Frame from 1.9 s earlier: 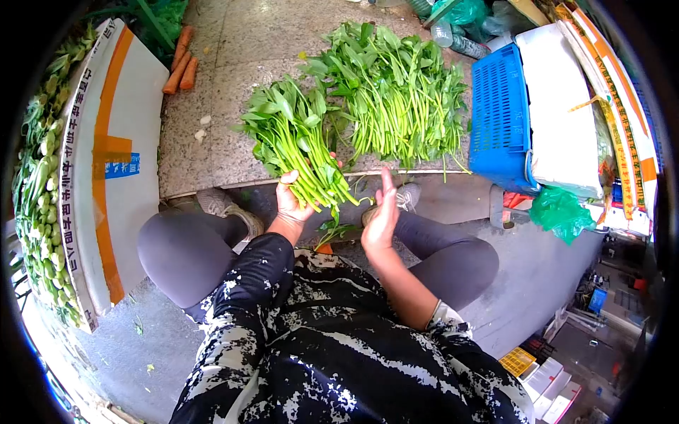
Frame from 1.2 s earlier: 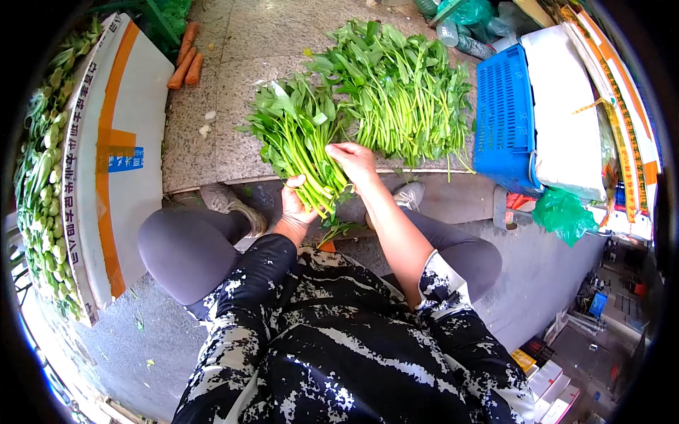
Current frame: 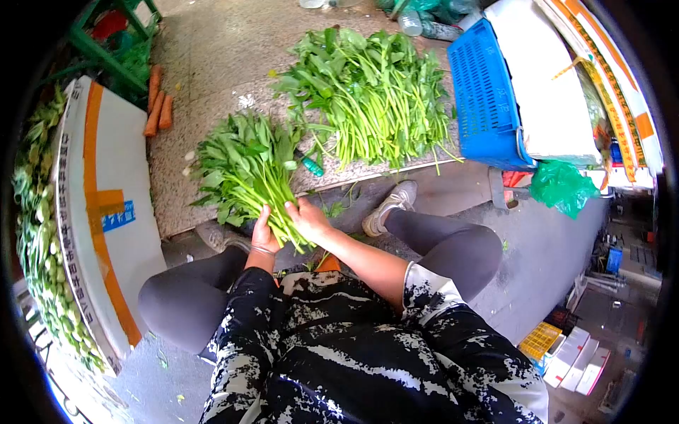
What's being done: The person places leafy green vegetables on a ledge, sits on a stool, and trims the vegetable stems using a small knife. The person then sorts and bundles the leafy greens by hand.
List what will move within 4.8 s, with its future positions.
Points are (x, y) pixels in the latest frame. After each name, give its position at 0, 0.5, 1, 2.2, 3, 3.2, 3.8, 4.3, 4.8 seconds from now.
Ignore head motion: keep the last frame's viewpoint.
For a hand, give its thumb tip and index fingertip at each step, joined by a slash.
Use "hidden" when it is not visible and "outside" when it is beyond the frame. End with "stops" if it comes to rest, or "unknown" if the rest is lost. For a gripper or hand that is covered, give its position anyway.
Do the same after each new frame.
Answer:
bunch of leafy greens: (253, 175) (248, 169) (253, 172) (306, 147) (311, 171) (311, 177) (208, 76) (208, 112) (207, 117)
small green-handled knife: (310, 164) (305, 159) (373, 181) (370, 202) (369, 217) (361, 203) (331, 221) (284, 174) (283, 166)
left hand: (264, 203)/(281, 196) (263, 198)/(274, 178) (280, 194)/(286, 175) (375, 142)/(376, 137) (364, 172)/(372, 168) (358, 179)/(363, 171) (229, 112)/(238, 99) (218, 146)/(218, 148) (310, 135)/(310, 133)
right hand: (288, 203)/(297, 204) (310, 169)/(319, 163) (356, 190)/(362, 186) (366, 213)/(383, 197) (370, 227)/(401, 203) (352, 210)/(365, 189) (324, 229)/(328, 219) (292, 177)/(300, 174) (360, 133)/(371, 126)

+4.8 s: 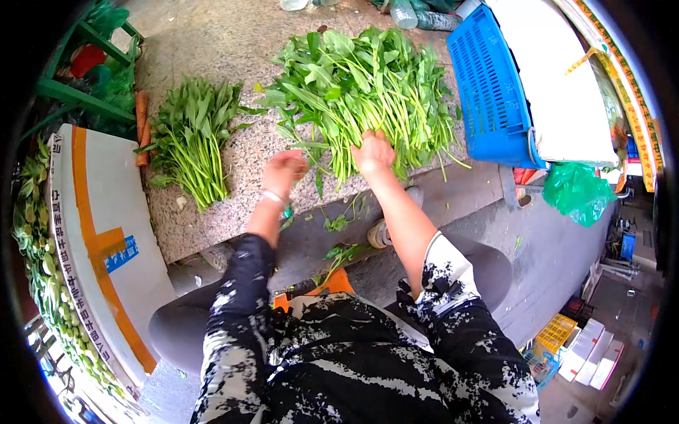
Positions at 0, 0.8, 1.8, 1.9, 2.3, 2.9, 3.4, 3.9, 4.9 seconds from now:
bunch of leafy greens: (339, 122) (319, 126) (300, 162) (299, 164) (299, 154) (302, 156) (305, 156) (302, 166) (282, 164)
left hand: (300, 157)/(300, 153) (318, 140)/(324, 143) (290, 176)/(297, 170) (286, 189)/(299, 186) (295, 191)/(308, 185) (298, 188)/(312, 184) (316, 180)/(324, 185) (316, 182)/(321, 183) (312, 195)/(315, 191)
right hand: (356, 148)/(367, 138) (344, 144)/(344, 140) (301, 182)/(311, 178) (302, 193)/(310, 187) (300, 174)/(308, 166) (308, 177)/(312, 177) (324, 227)/(329, 226) (354, 230)/(339, 242) (311, 224)/(314, 214)

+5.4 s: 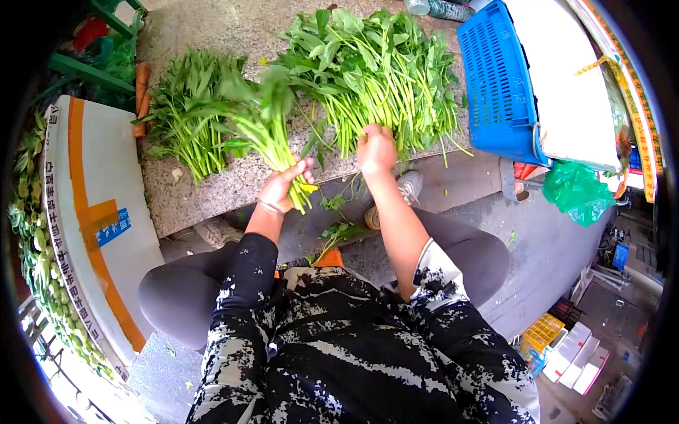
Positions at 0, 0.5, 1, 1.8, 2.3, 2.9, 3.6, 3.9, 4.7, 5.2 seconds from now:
bunch of leafy greens: (265, 129) (269, 118) (281, 119) (279, 132) (267, 136) (266, 138) (253, 143) (256, 144) (262, 142) (259, 135)
left hand: (301, 162)/(300, 159) (296, 144)/(298, 136) (310, 130)/(320, 131) (292, 164)/(306, 154) (282, 167)/(299, 155) (284, 173)/(293, 169) (259, 171)/(271, 158) (265, 171)/(275, 162) (274, 171)/(278, 174) (278, 166)/(286, 161)
right hand: (363, 137)/(366, 132) (350, 124)/(363, 118) (332, 129)/(345, 122) (302, 155)/(303, 150) (348, 132)/(347, 120) (330, 146)/(333, 134) (339, 203)/(341, 203) (321, 183)/(328, 182) (325, 215)/(333, 222) (300, 167)/(301, 164)

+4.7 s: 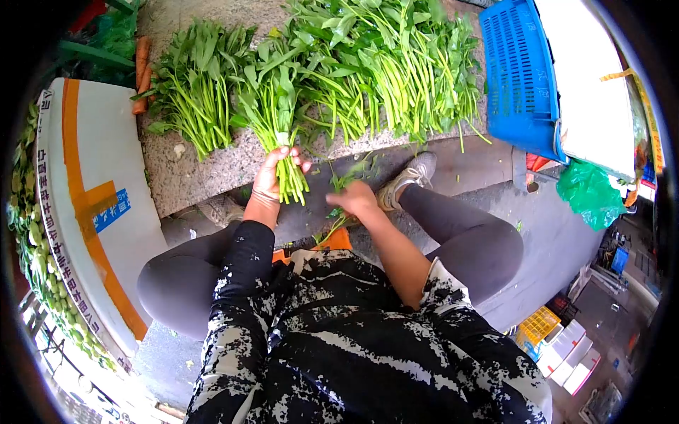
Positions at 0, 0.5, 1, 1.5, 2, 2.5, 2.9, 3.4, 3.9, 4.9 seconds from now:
bunch of leafy greens: (274, 117) (270, 108) (269, 115) (264, 97) (277, 103) (276, 121) (270, 56) (319, 86) (282, 92) (208, 107)
left hand: (286, 147)/(291, 151) (290, 143)/(298, 137) (292, 145)/(294, 135) (302, 137)/(298, 121) (309, 129)/(312, 122) (286, 146)/(301, 133) (317, 128)/(304, 103) (323, 143)/(318, 121) (310, 112)/(323, 106) (221, 65)/(237, 51)
right hand: (336, 195)/(345, 202) (314, 144)/(315, 141) (366, 101)/(368, 103) (327, 121)/(354, 104) (329, 128)/(333, 110) (299, 134)/(316, 117) (306, 125)/(308, 97) (307, 129)/(309, 108) (309, 65)/(317, 98) (321, 181)/(328, 166)

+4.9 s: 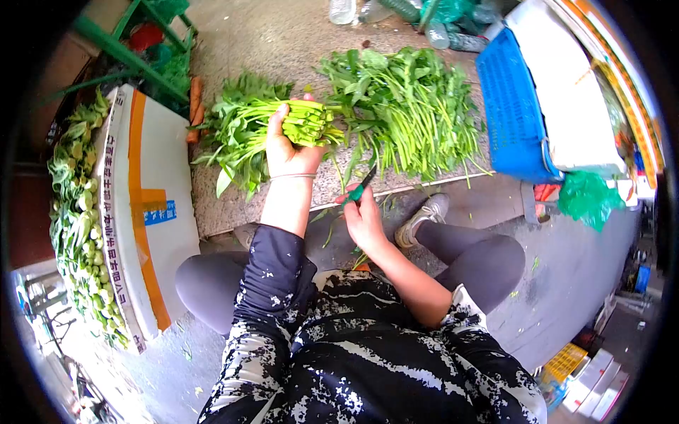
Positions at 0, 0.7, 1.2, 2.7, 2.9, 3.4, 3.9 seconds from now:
small green-handled knife: (361, 188) (430, 229) (416, 241) (369, 207) (353, 211) (314, 170) (314, 170)
bunch of leafy greens: (271, 132) (338, 165) (338, 184) (235, 93) (214, 98) (227, 136) (230, 137)
left hand: (282, 105)/(291, 98) (396, 144)/(402, 142) (393, 166)/(393, 163) (277, 121)/(286, 111) (234, 131)/(243, 128) (242, 158)/(238, 165) (238, 150)/(219, 164)
right hand: (346, 201)/(351, 190) (410, 227)/(423, 213) (399, 236)/(408, 232) (363, 216)/(364, 218) (353, 224)/(355, 227) (327, 158)/(342, 161) (356, 137)/(367, 133)

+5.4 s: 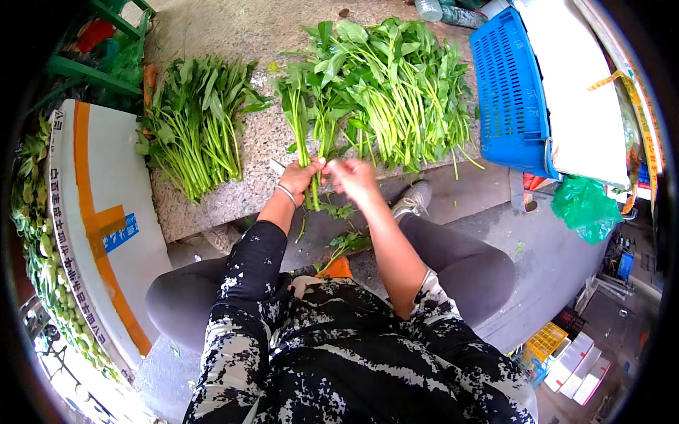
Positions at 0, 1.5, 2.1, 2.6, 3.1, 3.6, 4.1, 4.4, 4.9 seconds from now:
bunch of leafy greens: (307, 125) (303, 131) (294, 126) (284, 136) (274, 138) (279, 145) (290, 159) (274, 146) (275, 140)
left hand: (323, 161)/(323, 163) (314, 165)/(315, 168) (313, 156)/(314, 162) (307, 175)/(307, 170) (295, 177)/(294, 169) (305, 184)/(304, 178) (308, 204)/(306, 197) (302, 189)/(299, 180) (306, 171)/(305, 164)
right hand: (332, 167)/(334, 171) (344, 158)/(354, 153) (348, 155)/(357, 151) (317, 188)/(320, 189) (319, 172)/(324, 169) (330, 156)/(331, 147) (345, 138)/(345, 140) (381, 137)/(403, 122) (330, 186)/(341, 162)

